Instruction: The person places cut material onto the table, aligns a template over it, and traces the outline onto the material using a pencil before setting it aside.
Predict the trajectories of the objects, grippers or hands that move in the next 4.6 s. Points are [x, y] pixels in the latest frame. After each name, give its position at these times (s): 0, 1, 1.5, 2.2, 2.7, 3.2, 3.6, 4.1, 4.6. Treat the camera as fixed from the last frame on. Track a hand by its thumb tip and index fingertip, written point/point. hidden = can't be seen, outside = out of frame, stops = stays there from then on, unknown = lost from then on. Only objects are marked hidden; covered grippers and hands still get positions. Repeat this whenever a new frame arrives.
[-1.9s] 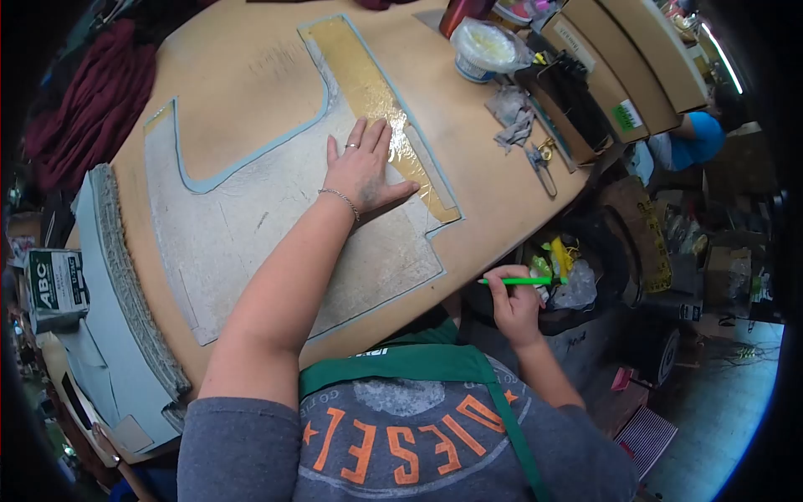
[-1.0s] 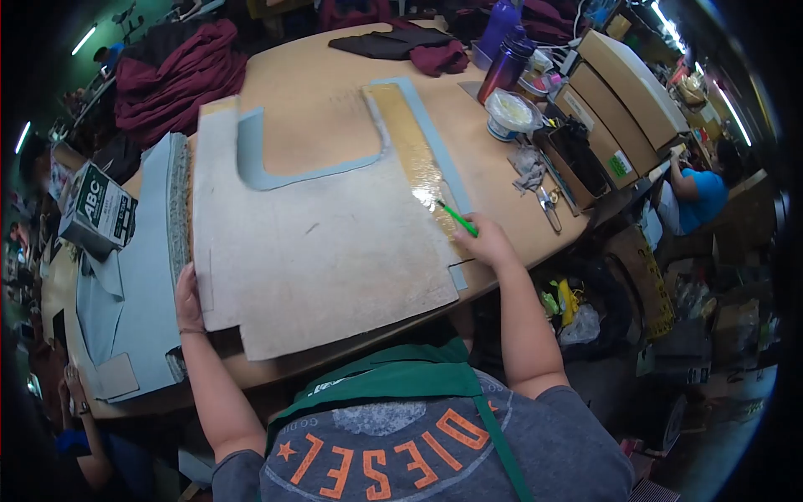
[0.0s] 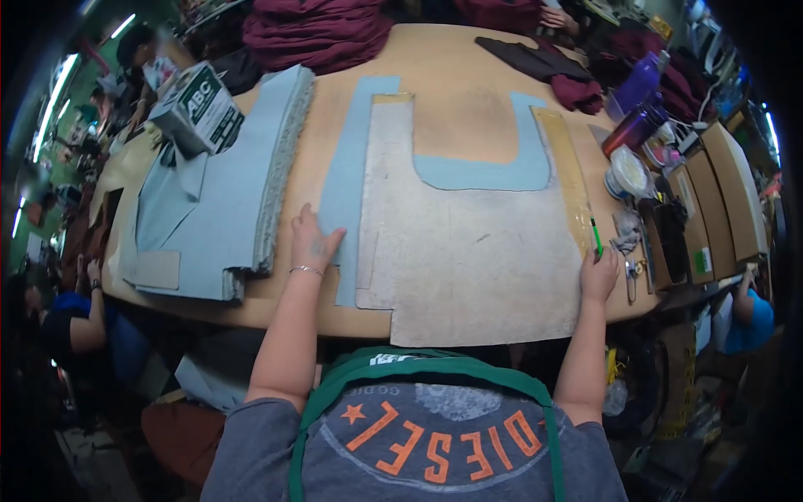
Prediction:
U-shaped cardboard template with yellow tape: [474, 251] [485, 226] [497, 228] [477, 243] [455, 253] [460, 259] [491, 210] [570, 208] [570, 208]
green pencil: [596, 238] [604, 232] [602, 228] [590, 238] [582, 242] [579, 242] [579, 249] [570, 244] [560, 238]
light blue U-shaped fabric piece: [345, 201] [296, 225] [165, 382] [190, 388] stops
light blue U-shaped fabric piece: [213, 207] [213, 207] [213, 207] [213, 207] [241, 197] [228, 205] [351, 234] [449, 246] [439, 265]
left hand: [339, 231]/[312, 209] [208, 240]/[212, 221] [114, 404]/[111, 395] [171, 251]/[155, 240] [198, 186]/[195, 185] [204, 186]/[201, 190] [505, 275]/[505, 263] [311, 122]/[336, 127] [379, 263]/[355, 243]
right hand: [593, 250]/[601, 252] [594, 244]/[604, 244] [598, 238]/[611, 238] [584, 249]/[595, 252] [575, 252]/[583, 258] [573, 253]/[580, 258] [569, 252]/[578, 251] [570, 255]/[576, 255] [547, 247]/[559, 262]

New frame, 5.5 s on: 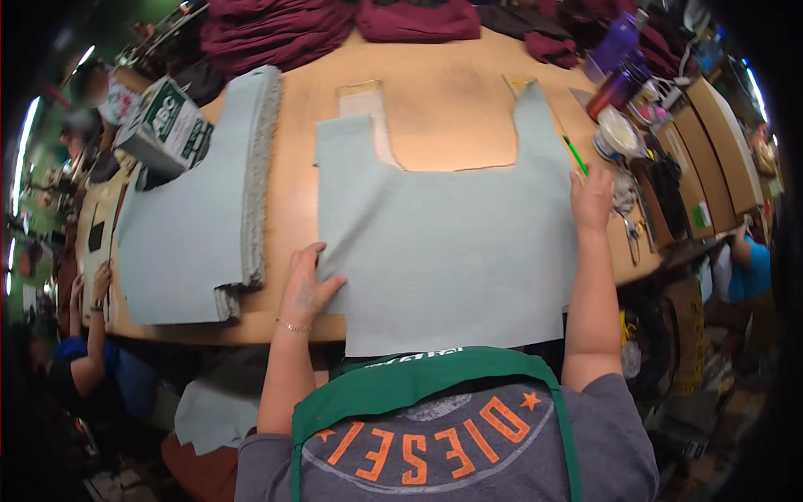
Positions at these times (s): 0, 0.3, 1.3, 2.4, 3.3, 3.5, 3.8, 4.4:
U-shaped cardboard template with yellow tape: [364, 103] [364, 103] [364, 103] [364, 103] [602, 208] [626, 207] [648, 170] [717, 189]
green pencil: [576, 156] [537, 194] [534, 194] [520, 158] [638, 178] [700, 209] [735, 260] [722, 319]
light blue U-shaped fabric piece: [452, 251] [436, 254] [451, 246] [435, 248] [447, 236] stops
left hand: [339, 275]/[321, 247] [332, 175]/[313, 168] [325, 138]/[304, 134] [405, 242]/[387, 206] unknown
right hand: [578, 173]/[588, 169] [542, 204]/[551, 198] [543, 204]/[551, 201] [532, 173]/[533, 162] [615, 192]/[609, 185] [669, 210]/[669, 198] [711, 231]/[714, 222] [717, 270]/[720, 266]

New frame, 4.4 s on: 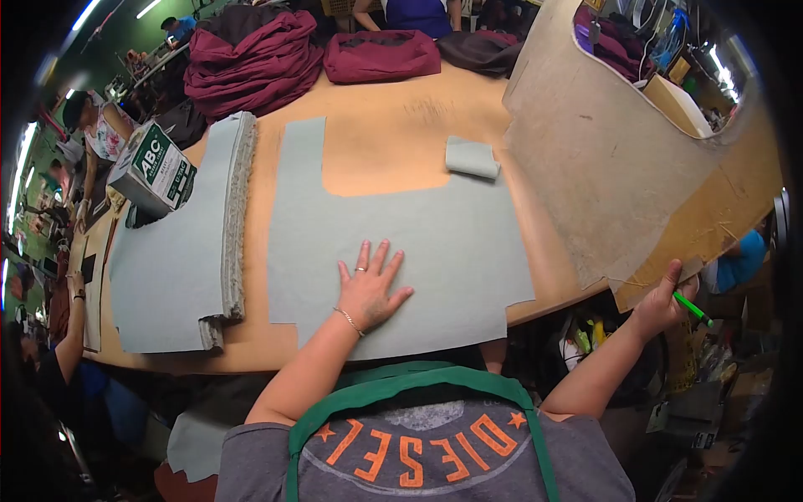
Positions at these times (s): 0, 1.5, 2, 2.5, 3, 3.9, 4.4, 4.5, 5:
U-shaped cardboard template with yellow tape: [621, 176] [636, 233] [632, 230] [632, 222] [630, 224] [527, 219] [404, 259] [398, 259] [393, 249]
green pencil: [693, 309] [695, 389] [697, 398] [711, 412] [714, 421] [711, 371] [584, 261] [564, 236] [507, 204]
light blue U-shaped fabric piece: [401, 264] [428, 259] [415, 251] [406, 257] [396, 253] [388, 177] stops
left hand: [408, 291]/[397, 255] [471, 138]/[456, 140] [456, 288]/[457, 242] [445, 343]/[464, 314] [448, 323]/[456, 295] [353, 255]/[333, 221] [276, 278]/[277, 260] [276, 271]/[268, 245] [285, 258]/[278, 249]
right hand: [679, 261]/[684, 257] [691, 355]/[699, 342] [693, 367]/[700, 353] [713, 375]/[724, 363] [716, 387]/[727, 370] [699, 353]/[704, 319] [556, 255]/[556, 247] [540, 238]/[539, 234] [505, 211]/[517, 209]

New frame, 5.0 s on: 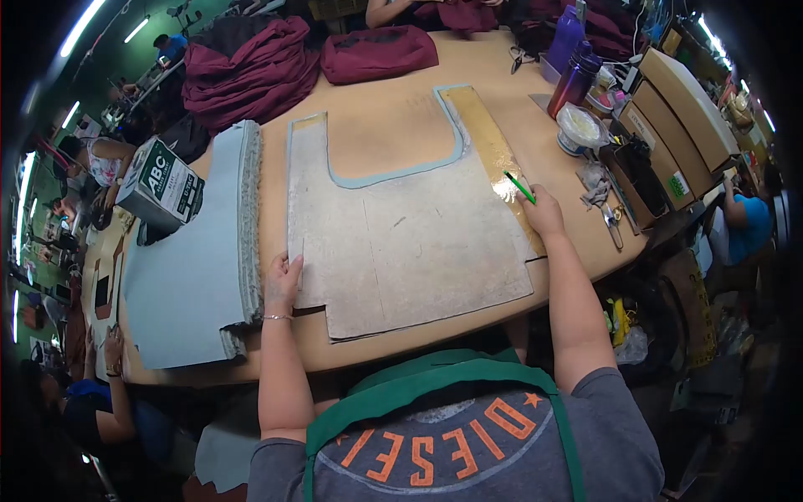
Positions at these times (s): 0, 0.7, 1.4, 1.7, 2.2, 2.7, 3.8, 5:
left hand: [303, 260]/[295, 252] [319, 265]/[296, 247] [319, 267]/[295, 247] [316, 270]/[287, 246] [315, 271]/[290, 244] stops
right hand: [518, 195]/[529, 193] [511, 205]/[524, 189] [515, 209]/[526, 179] [515, 207]/[525, 177] [512, 210]/[532, 198] [512, 211]/[531, 203] [515, 210]/[531, 198] [517, 218]/[533, 201]

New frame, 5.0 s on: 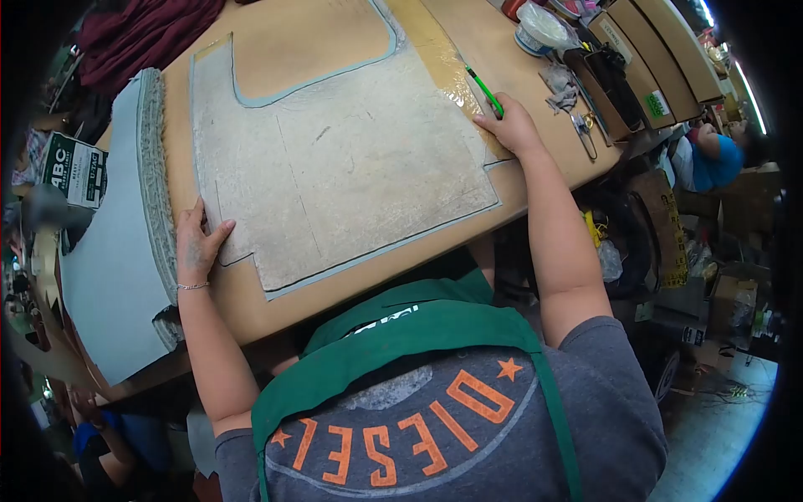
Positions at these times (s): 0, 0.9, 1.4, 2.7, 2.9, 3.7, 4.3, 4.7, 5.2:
green pencil: [484, 92] [265, 234] [241, 235] [310, 259] [433, 206] [301, 263] [486, 190] [552, 153] [529, 150]
left hand: [230, 224]/[200, 196] [233, 240]/[200, 203] [229, 241]/[202, 209] [305, 223]/[267, 174] [312, 228]/[269, 174] [299, 243]/[272, 177] [302, 245]/[273, 179] [365, 214]/[359, 164] [477, 215]/[480, 174]
right hand: [473, 120]/[490, 101] [240, 260]/[246, 258] [223, 263]/[230, 256] [286, 283]/[291, 275] [400, 231]/[402, 224] [277, 286]/[280, 279] [450, 209]/[457, 206] [524, 146]/[528, 151] [499, 153]/[505, 154]

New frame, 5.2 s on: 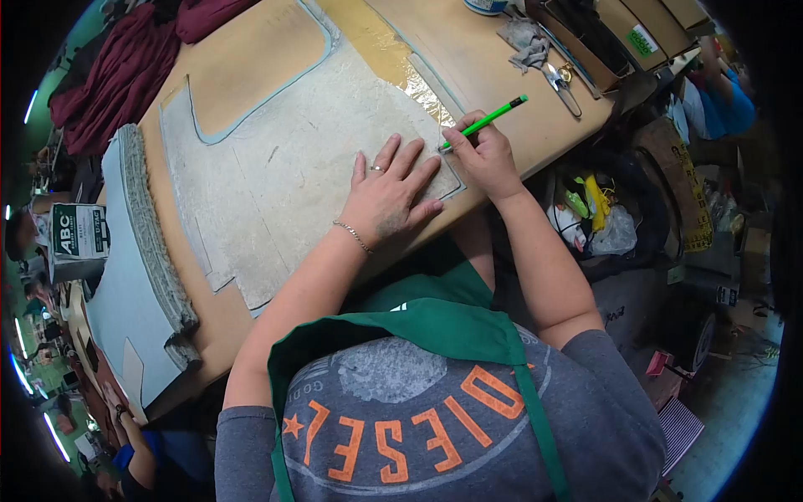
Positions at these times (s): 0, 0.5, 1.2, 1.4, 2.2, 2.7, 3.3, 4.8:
green pencil: [484, 122] [513, 108] [498, 155] [479, 137] [483, 143] [496, 149] [428, 132] [208, 164]
left hand: [436, 206]/[432, 160] [436, 204]/[433, 160] [432, 201]/[432, 160] [432, 200]/[432, 160] [432, 201]/[430, 162] [420, 202]/[416, 164] [250, 259]/[218, 241] [148, 213]/[152, 212]
right hand: [448, 133]/[458, 133] [482, 113]/[491, 113] [452, 156]/[463, 154] [443, 142]/[454, 141] [447, 153]/[459, 149] [458, 152]/[463, 157] [402, 135]/[406, 139] [231, 151]/[231, 145]

